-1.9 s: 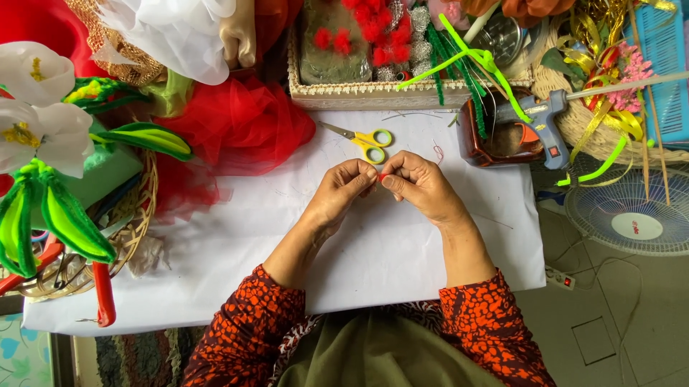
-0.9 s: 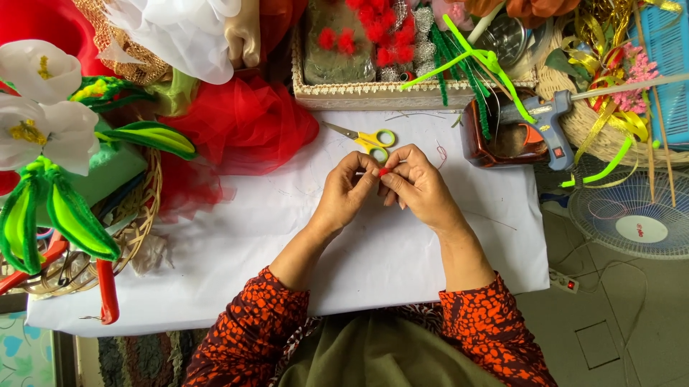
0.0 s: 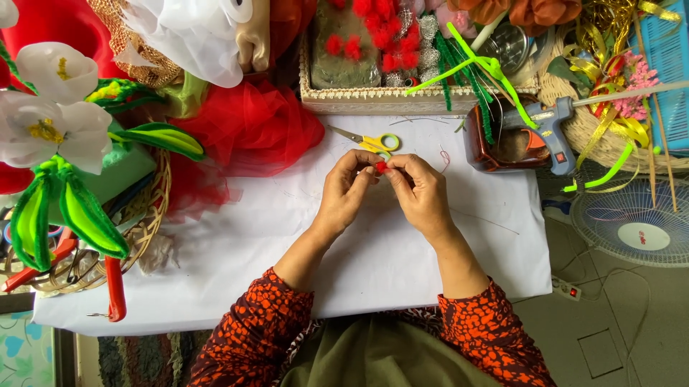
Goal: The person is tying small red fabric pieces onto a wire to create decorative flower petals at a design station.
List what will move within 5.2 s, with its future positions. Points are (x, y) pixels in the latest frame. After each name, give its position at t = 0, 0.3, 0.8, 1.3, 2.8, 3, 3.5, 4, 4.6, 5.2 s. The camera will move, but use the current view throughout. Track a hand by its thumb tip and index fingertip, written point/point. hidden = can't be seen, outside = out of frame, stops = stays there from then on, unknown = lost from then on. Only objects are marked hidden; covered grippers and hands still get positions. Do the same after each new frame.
left hand: (373, 165)/(381, 162) (369, 159)/(372, 157) (376, 166)/(380, 162) (377, 165)/(379, 160) (371, 160)/(379, 150) (374, 163)/(375, 163) (378, 164)/(380, 163) (377, 160)/(382, 148) (376, 162)/(381, 155) (366, 156)/(366, 162)
right hand: (390, 167)/(388, 167) (391, 168)/(389, 166) (386, 178)/(381, 179) (388, 174)/(383, 175) (390, 173)/(386, 173) (385, 175)/(380, 176) (389, 174)/(385, 174) (388, 172)/(386, 174) (386, 174)/(383, 176) (389, 169)/(381, 165)

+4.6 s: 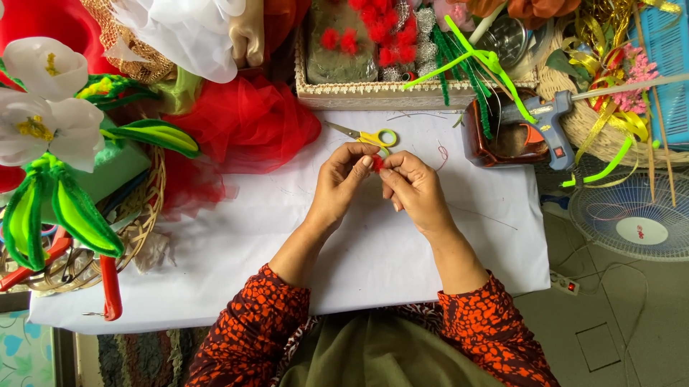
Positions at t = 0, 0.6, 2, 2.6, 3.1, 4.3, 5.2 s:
left hand: (374, 158)/(379, 151) (363, 152)/(364, 158) (374, 165)/(369, 155) (373, 160)/(370, 152) (376, 161)/(373, 159) (375, 174)/(377, 172) (365, 163)/(363, 168)
right hand: (383, 170)/(380, 172) (387, 164)/(378, 161) (390, 162)/(383, 157) (388, 167)/(378, 159) (388, 175)/(379, 164) (389, 192)/(383, 173) (398, 226)/(389, 212)

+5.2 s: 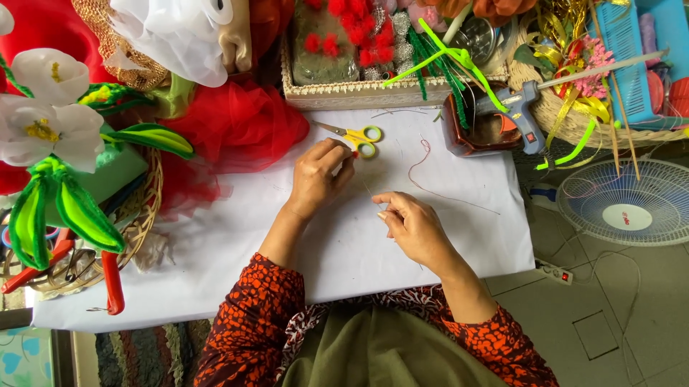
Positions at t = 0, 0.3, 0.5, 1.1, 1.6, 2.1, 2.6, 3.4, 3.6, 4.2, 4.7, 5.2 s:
small red fabric petal on thin wire: (354, 155) (343, 151) (339, 149) (336, 144) (339, 146) (351, 156) (360, 158) (360, 157) (360, 154) (342, 143) stops
red thread with needle: (421, 187) (421, 187) (421, 187) (421, 187) (405, 206) (404, 206) (404, 197) (424, 204) (431, 206) (394, 171) (419, 199) (396, 188)
left hand: (351, 156)/(349, 160) (339, 151)/(339, 155) (336, 150)/(337, 153) (334, 145)/(334, 147) (337, 146)/(336, 149) (350, 155)/(350, 155) (357, 161)/(357, 160) (362, 157)/(364, 159) (362, 155)/(364, 153) (343, 142)/(345, 142) (350, 147)/(351, 148) (344, 150)/(342, 150)
right hand: (386, 214)/(377, 202) (382, 188)/(373, 177) (363, 174)/(353, 162) (418, 195)/(409, 175) (427, 172)/(430, 168) (413, 162)/(416, 164) (417, 173)/(431, 170) (386, 157)/(389, 158) (377, 163)/(378, 163) (430, 177)/(431, 164) (360, 159)/(363, 150) (361, 153)/(355, 151)

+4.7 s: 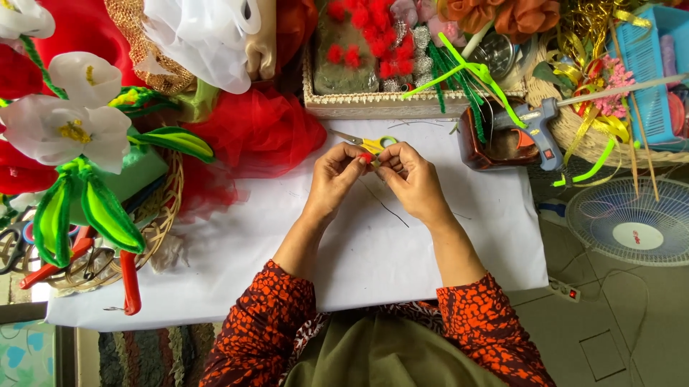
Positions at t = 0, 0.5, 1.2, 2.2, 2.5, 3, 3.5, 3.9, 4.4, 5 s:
small red fabric petal on thin wire: (366, 158) (362, 155) (366, 156) (366, 158) (367, 157) (370, 156) (373, 157) (375, 160) (381, 176) (380, 178)
red thread with needle: (461, 216) (445, 210) (450, 210) (440, 212) (439, 211) (438, 211) (436, 210) (443, 209) (392, 199) (408, 180)
left hand: (368, 157)/(369, 158) (362, 159)/(359, 159) (366, 159)/(365, 160) (366, 156)/(365, 158) (367, 156)/(366, 158) (369, 155)/(366, 158) (371, 159)/(369, 161) (372, 161)/(372, 162) (376, 176)/(375, 175) (379, 179)/(378, 181)
right hand: (377, 169)/(381, 160) (379, 163)/(374, 161) (387, 162)/(373, 156) (383, 165)/(371, 158) (382, 166)/(376, 145) (382, 165)/(375, 150) (376, 163)/(377, 152) (372, 165)/(377, 154) (381, 163)/(379, 165) (450, 132)/(446, 140)

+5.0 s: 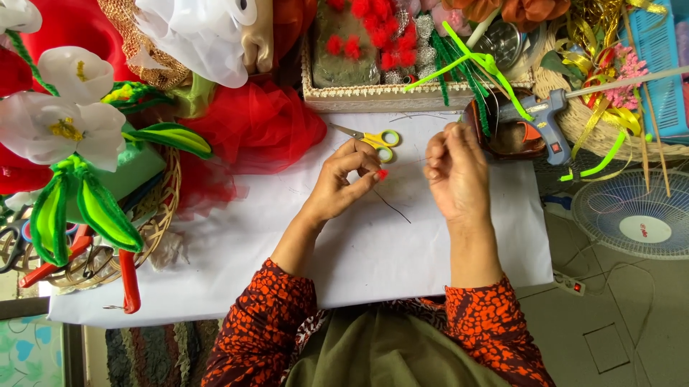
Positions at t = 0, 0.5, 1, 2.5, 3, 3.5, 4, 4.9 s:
small red fabric petal on thin wire: (381, 174) (364, 162) (364, 161) (365, 164) (366, 165) (370, 171) (373, 168) (374, 162)
red thread with needle: (410, 176) (450, 152) (454, 155) (382, 193) (382, 188) stops
left hand: (381, 175)/(379, 177) (366, 163)/(360, 169) (366, 162)/(360, 168) (368, 164)/(366, 168) (369, 166)/(365, 169) (369, 170)/(368, 173) (371, 169)/(371, 171) (371, 163)/(368, 167)
right hand: (454, 126)/(450, 135) (598, 132)/(593, 137) (636, 147)/(627, 152) (380, 157)/(376, 160) (381, 162)/(374, 151) (378, 167)/(370, 161) (380, 165)/(375, 159) (385, 159)/(383, 152)

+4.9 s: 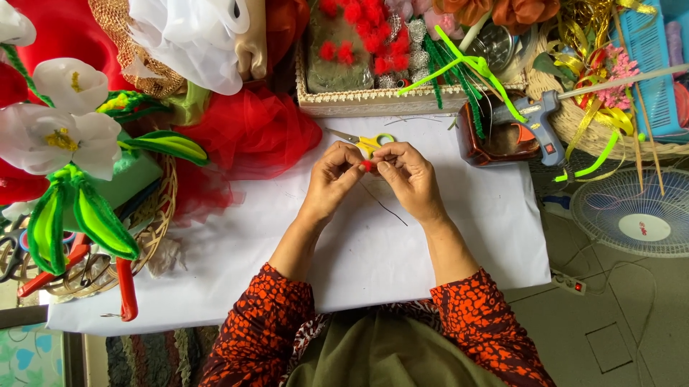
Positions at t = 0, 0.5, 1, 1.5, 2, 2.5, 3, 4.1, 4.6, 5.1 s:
small red fabric petal on thin wire: (368, 166) (366, 169) (349, 152) (348, 151) (359, 158) (360, 160) (365, 160) (373, 161) (383, 180) (375, 179)
red thread with needle: (378, 190) (374, 198) (363, 211) (386, 268) (368, 195) (365, 198) (366, 199) (379, 196) (387, 200) (412, 168)
left hand: (366, 167)/(363, 170) (368, 169)/(366, 170) (348, 152)/(347, 156) (348, 151)/(344, 161) (357, 160)/(354, 163) (359, 162)/(356, 165) (360, 162)/(358, 164) (369, 163)/(368, 164) (378, 177)/(377, 179) (375, 179)/(373, 183)
right hand: (379, 163)/(377, 156) (371, 162)/(369, 165) (377, 270)/(377, 276) outside (380, 173)/(376, 171) (377, 167)/(369, 165) (378, 169)/(373, 153) (372, 163)/(386, 141) (381, 163)/(381, 164) (462, 135)/(461, 143)

